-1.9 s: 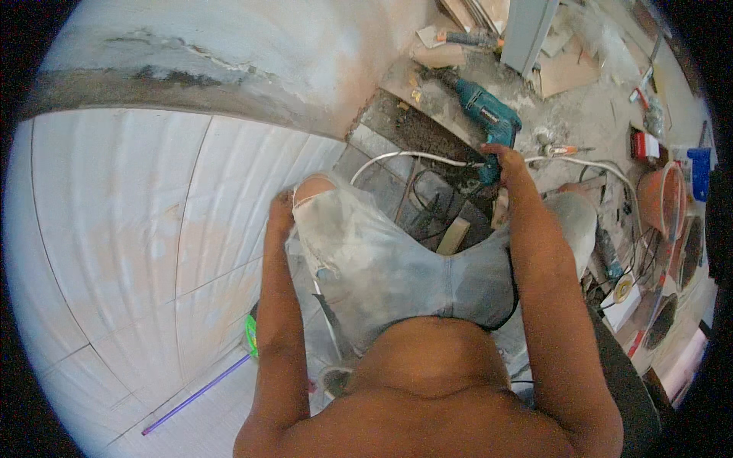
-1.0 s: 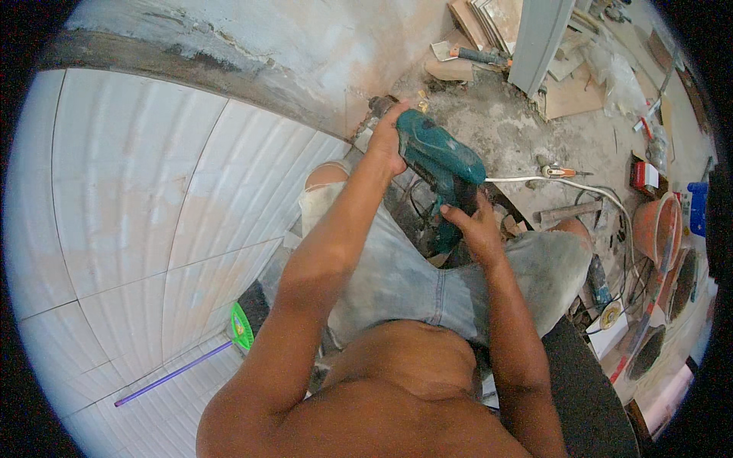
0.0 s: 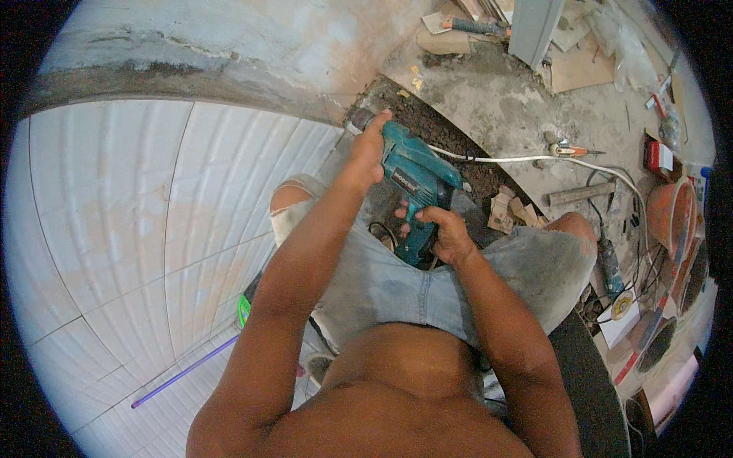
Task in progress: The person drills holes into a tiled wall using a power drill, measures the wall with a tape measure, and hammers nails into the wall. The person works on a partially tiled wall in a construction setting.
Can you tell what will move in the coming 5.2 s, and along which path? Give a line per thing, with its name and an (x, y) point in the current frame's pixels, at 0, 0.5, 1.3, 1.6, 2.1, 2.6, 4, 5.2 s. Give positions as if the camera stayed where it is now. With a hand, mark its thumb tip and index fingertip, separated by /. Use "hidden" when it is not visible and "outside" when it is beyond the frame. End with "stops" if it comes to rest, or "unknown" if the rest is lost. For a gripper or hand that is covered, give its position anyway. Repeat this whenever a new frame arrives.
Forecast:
left hand: (388, 110)/(399, 125) (387, 109)/(397, 122) (387, 115)/(394, 125) (386, 116)/(393, 127) (384, 117)/(391, 127) (382, 116)/(390, 126) (381, 118)/(387, 127) (375, 120)/(381, 130)
right hand: (421, 215)/(405, 204) (420, 215)/(405, 202) (418, 213)/(405, 206) (417, 214)/(407, 205) (416, 217)/(407, 203) (415, 221)/(407, 203) (414, 220)/(407, 207) (402, 226)/(397, 207)

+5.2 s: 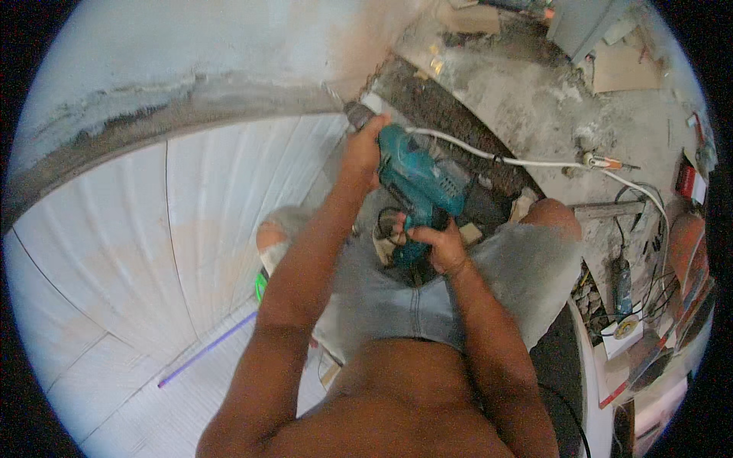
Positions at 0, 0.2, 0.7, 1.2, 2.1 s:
teal corded power drill: (419, 176) (422, 171) (420, 169) (420, 167) (439, 160)
left hand: (385, 114)/(392, 124) (389, 113)/(394, 119) (385, 110)/(392, 119) (383, 107)/(391, 114) (400, 107)/(404, 117)
right hand: (412, 233)/(408, 210) (417, 230)/(412, 209) (415, 228)/(410, 208) (412, 224)/(409, 205) (436, 217)/(431, 200)

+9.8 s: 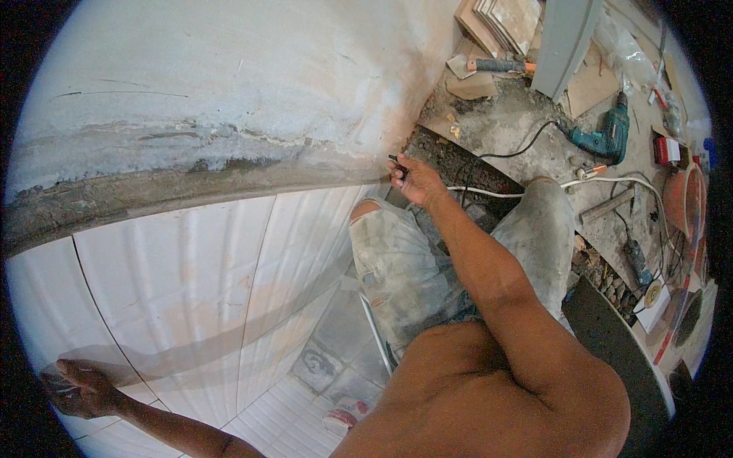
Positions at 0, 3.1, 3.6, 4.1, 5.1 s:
small black nail: (395, 160) (376, 165) (378, 168) stops
small black nail: (403, 175) hidden (382, 161) (356, 87) hidden
right hand: (399, 157)/(397, 157) (376, 156)/(378, 160) (382, 159)/(383, 167) (364, 78)/(364, 71) unknown

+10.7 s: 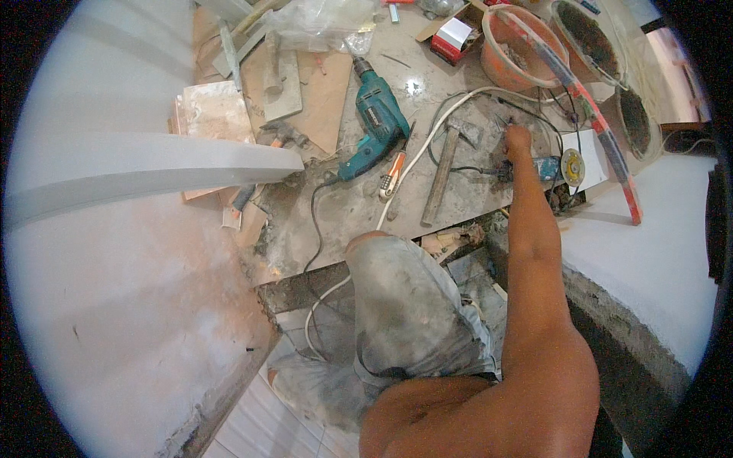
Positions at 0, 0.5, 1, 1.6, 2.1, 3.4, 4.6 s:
right hand: (500, 122)/(499, 124) (479, 99)/(471, 107) (439, 141)/(443, 134) (243, 258)/(254, 258) (217, 394)/(217, 379) unknown

